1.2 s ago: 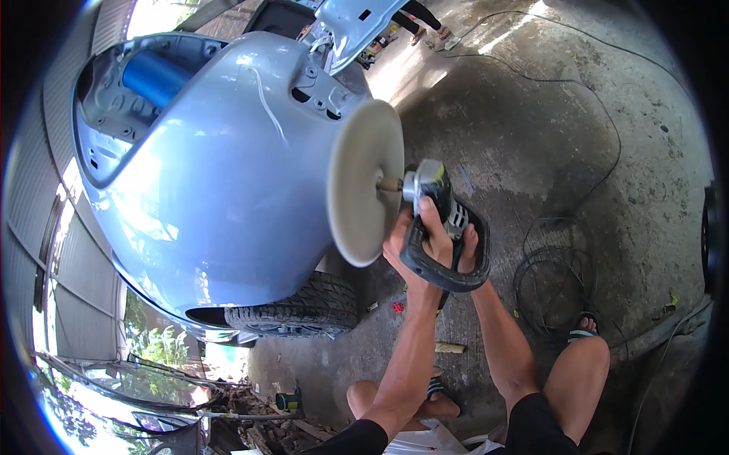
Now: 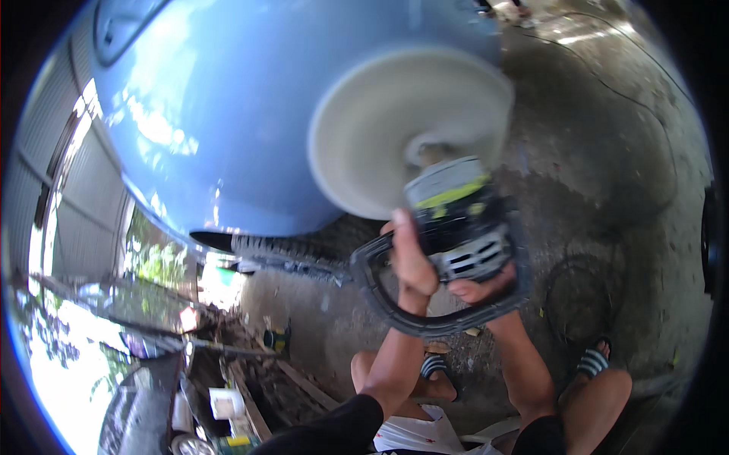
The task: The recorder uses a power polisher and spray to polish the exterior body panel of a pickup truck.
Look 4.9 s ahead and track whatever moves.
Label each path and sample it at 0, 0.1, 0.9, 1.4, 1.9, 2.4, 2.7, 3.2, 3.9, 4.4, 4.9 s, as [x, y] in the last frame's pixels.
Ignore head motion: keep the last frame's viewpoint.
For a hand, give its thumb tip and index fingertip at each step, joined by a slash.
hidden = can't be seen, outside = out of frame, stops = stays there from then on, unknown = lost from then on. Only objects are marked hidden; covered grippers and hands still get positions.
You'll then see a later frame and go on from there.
power polisher with white pad: [450, 199] [441, 202] [345, 265] [398, 250] [473, 211] [321, 261] [358, 270] [422, 240] [345, 267] [431, 252] [440, 212]
left hand: [396, 229]/[400, 208] [378, 226]/[402, 202] [353, 272]/[340, 256] [371, 271]/[376, 250] [427, 220]/[441, 226] [319, 269]/[316, 256] [345, 283]/[353, 265] [382, 259]/[390, 222] [343, 276]/[344, 262] [404, 263]/[418, 243] [380, 223]/[409, 216]
right hand: [441, 287]/[466, 226] [432, 291]/[458, 225] [370, 293]/[359, 239] [422, 304]/[437, 228] [478, 277]/[482, 223] [352, 295]/[356, 233] [386, 291]/[386, 245] [446, 297]/[455, 241] [369, 284]/[366, 237] [445, 285]/[453, 236] [450, 279]/[454, 229]

